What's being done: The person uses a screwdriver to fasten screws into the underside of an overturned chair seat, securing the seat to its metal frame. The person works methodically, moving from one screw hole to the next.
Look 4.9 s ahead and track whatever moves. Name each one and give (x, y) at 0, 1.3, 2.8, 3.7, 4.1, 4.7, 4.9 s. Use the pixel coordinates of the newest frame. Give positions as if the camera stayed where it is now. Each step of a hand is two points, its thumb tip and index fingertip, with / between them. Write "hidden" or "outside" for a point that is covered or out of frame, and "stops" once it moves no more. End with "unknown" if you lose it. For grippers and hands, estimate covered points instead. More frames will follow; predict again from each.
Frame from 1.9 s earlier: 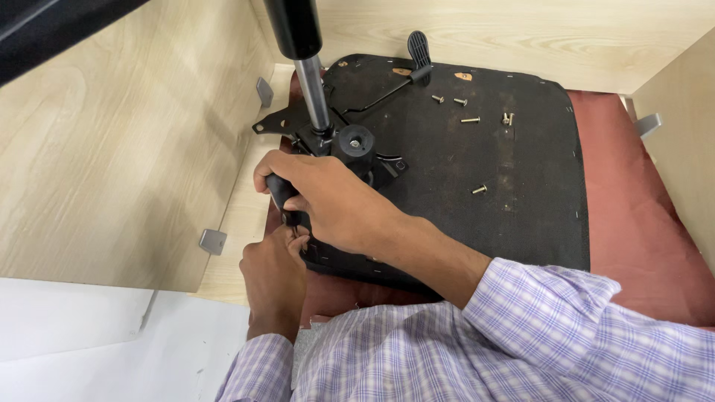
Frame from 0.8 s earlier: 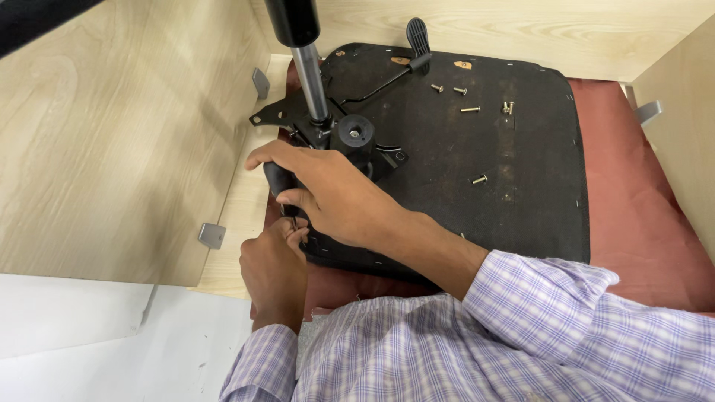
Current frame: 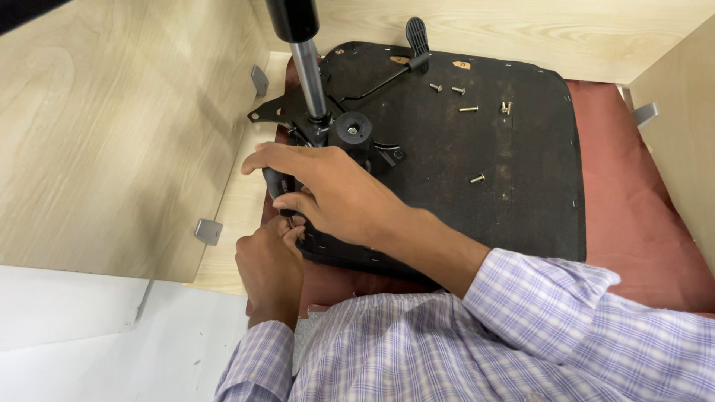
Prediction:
black-handled screwdriver: (283, 192) (287, 185) (295, 183) (292, 179) (271, 182) stops
left hand: (298, 224)/(297, 229) (296, 222)/(295, 222) (293, 223)/(291, 209) (290, 218)/(291, 215) (287, 221)/(292, 213) stops
right hand: (281, 204)/(253, 165) (285, 181)/(271, 166) (281, 190)/(284, 158) (262, 182)/(300, 163) (261, 194)/(240, 164) (263, 193)/(243, 166) (264, 193)/(253, 165)

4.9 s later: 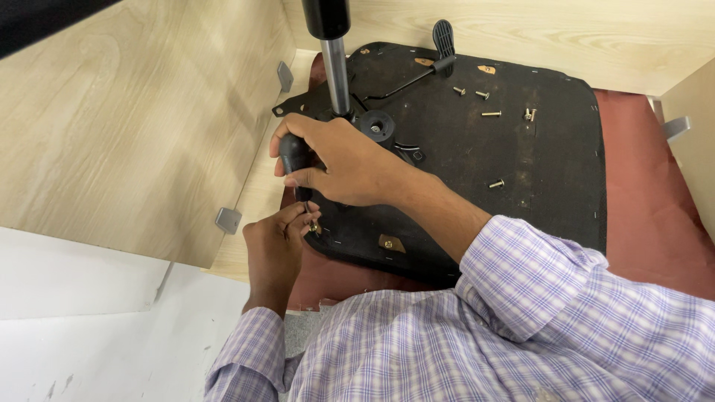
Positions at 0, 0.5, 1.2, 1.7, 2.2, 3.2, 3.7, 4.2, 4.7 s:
black-handled screwdriver: (298, 170) (298, 170) (319, 172) (291, 183) (277, 190) hidden hidden (290, 174) (293, 166)
left hand: (303, 212)/(312, 203) (302, 214)/(312, 204) (317, 216)/(318, 217) (304, 227)/(296, 249) (305, 220)/(303, 236) (315, 219)/(308, 227) (300, 231)/(299, 242) (307, 221)/(307, 238) (313, 215)/(315, 208)
right hand: (289, 180)/(281, 152) (291, 178)/(277, 151) (307, 187)/(317, 153) (277, 198)/(278, 177) (257, 123)/(289, 192) (231, 158)/(276, 191) (253, 134)/(271, 185) (254, 172)/(274, 182) (284, 184)/(282, 162)

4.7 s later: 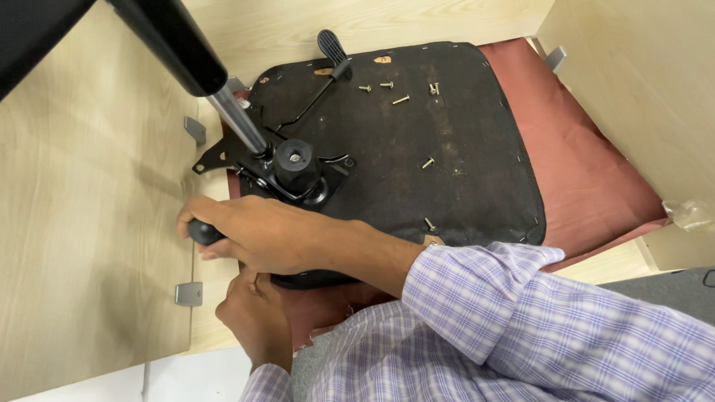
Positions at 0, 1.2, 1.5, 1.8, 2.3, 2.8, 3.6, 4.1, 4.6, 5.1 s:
black-handled screwdriver: (210, 234) (254, 192) (377, 34) (440, 149) (467, 187) (495, 192) (536, 136) (559, 162) (565, 176) (543, 159)
black chair seat with metal base: (390, 160) (390, 160) (390, 160) (390, 160) (390, 160) (390, 160) (409, 164) (409, 157) (406, 166) (417, 157)
brass screw: (429, 224) (429, 224) (429, 224) (429, 224) (429, 224) (425, 211) (563, 184) stops
left hand: (260, 266)/(260, 258) (262, 237)/(205, 225) (309, 197)/(266, 178) (368, 178)/(274, 180) (449, 221)/(419, 184) (423, 206)/(417, 200) (388, 256)/(348, 240) (384, 238)/(334, 262) (375, 248)/(358, 272) (401, 237)/(355, 274)
right hand: (206, 257)/(197, 235) (243, 202)/(251, 161) (349, 50)/outside (447, 161)/(437, 126) (468, 197)/(465, 175) (491, 199)/(492, 184) (510, 148)/(545, 141) (513, 141)/(536, 152) (518, 187)/(545, 194) (510, 168)/(510, 168)

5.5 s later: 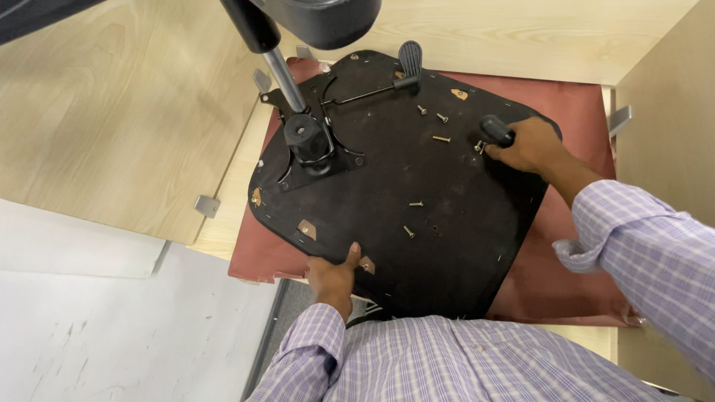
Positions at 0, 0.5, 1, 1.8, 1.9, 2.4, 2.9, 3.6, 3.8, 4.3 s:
black-handled screwdriver: (500, 134) (535, 120) (549, 163) (557, 209) (549, 214) (552, 198) (552, 206) (569, 219) (558, 243) (527, 233)
black chair seat with metal base: (398, 181) (389, 182) (396, 193) (392, 206) (395, 209) (399, 211) (398, 203) (406, 198) (402, 202) (382, 203)
left hand: (358, 247)/(328, 250) (341, 244)/(316, 241) (323, 241)/(300, 236) (310, 235)/(305, 230) (310, 238)/(298, 232) (314, 248)/(283, 238) (297, 219)/(301, 219) (292, 199)/(298, 195) (288, 190)/(296, 189) (292, 201)/(277, 188)
right hand: (489, 151)/(503, 142) (511, 149)/(542, 145) (523, 188)/(558, 197) (533, 233)/(572, 247) (540, 240)/(579, 236) (524, 199)/(533, 202) (530, 212)/(555, 225) (540, 228)/(561, 239) (531, 252)/(554, 268) (512, 242)/(547, 244)

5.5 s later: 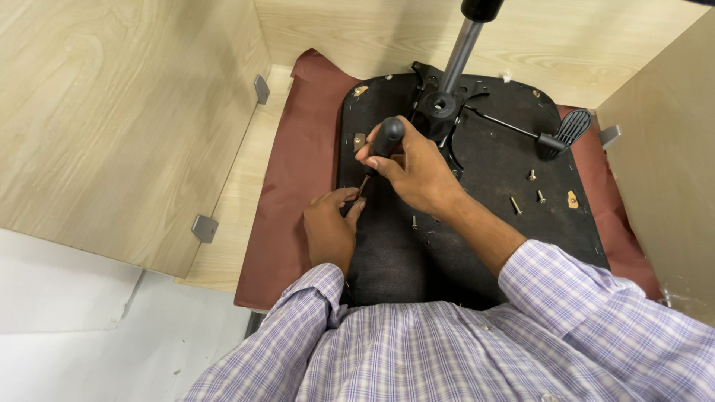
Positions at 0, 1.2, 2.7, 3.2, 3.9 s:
black-handled screwdriver: (380, 152) (386, 158) (620, 205) (629, 186) (693, 188)
brass screw: (414, 222) (414, 222) hidden (474, 215) hidden
left hand: (363, 202)/(355, 190) (359, 201)/(366, 190) (450, 227)/(454, 198) (497, 222)/(506, 202) (558, 200)/(550, 199)
right hand: (373, 159)/(375, 143) (377, 159)/(379, 139) (670, 199)/(651, 210) (665, 164)/(677, 171) (713, 170)/outside

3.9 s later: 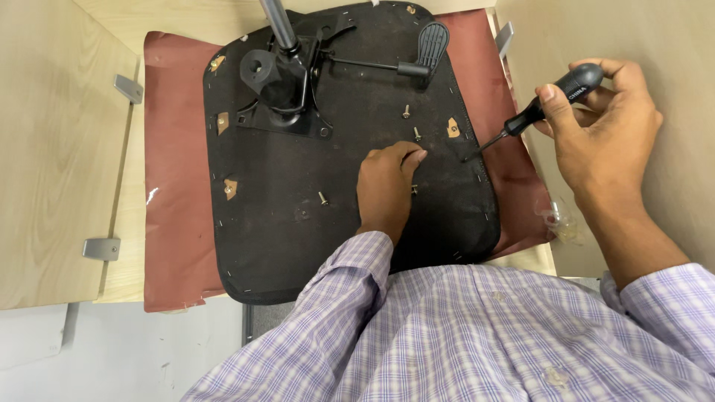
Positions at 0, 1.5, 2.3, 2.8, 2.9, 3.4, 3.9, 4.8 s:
black-handled screwdriver: (534, 113) (522, 63) (513, 63) (496, 61) (499, 59) (495, 57) (513, 45) (526, 44)
left hand: (423, 152)/(419, 152) (458, 128)/(454, 103) (460, 126)/(459, 110) (462, 128)/(458, 111) (464, 127)/(458, 109) (459, 127)/(457, 100) (459, 124)/(459, 96) (466, 127)/(459, 106)
right hand: (547, 88)/(579, 71) (538, 48)/(554, 8) (510, 45)/(551, 10) (483, 38)/(539, 17) (483, 31)/(541, 13) (497, 45)/(516, 6) (518, 33)/outside (529, 9)/(547, 0)

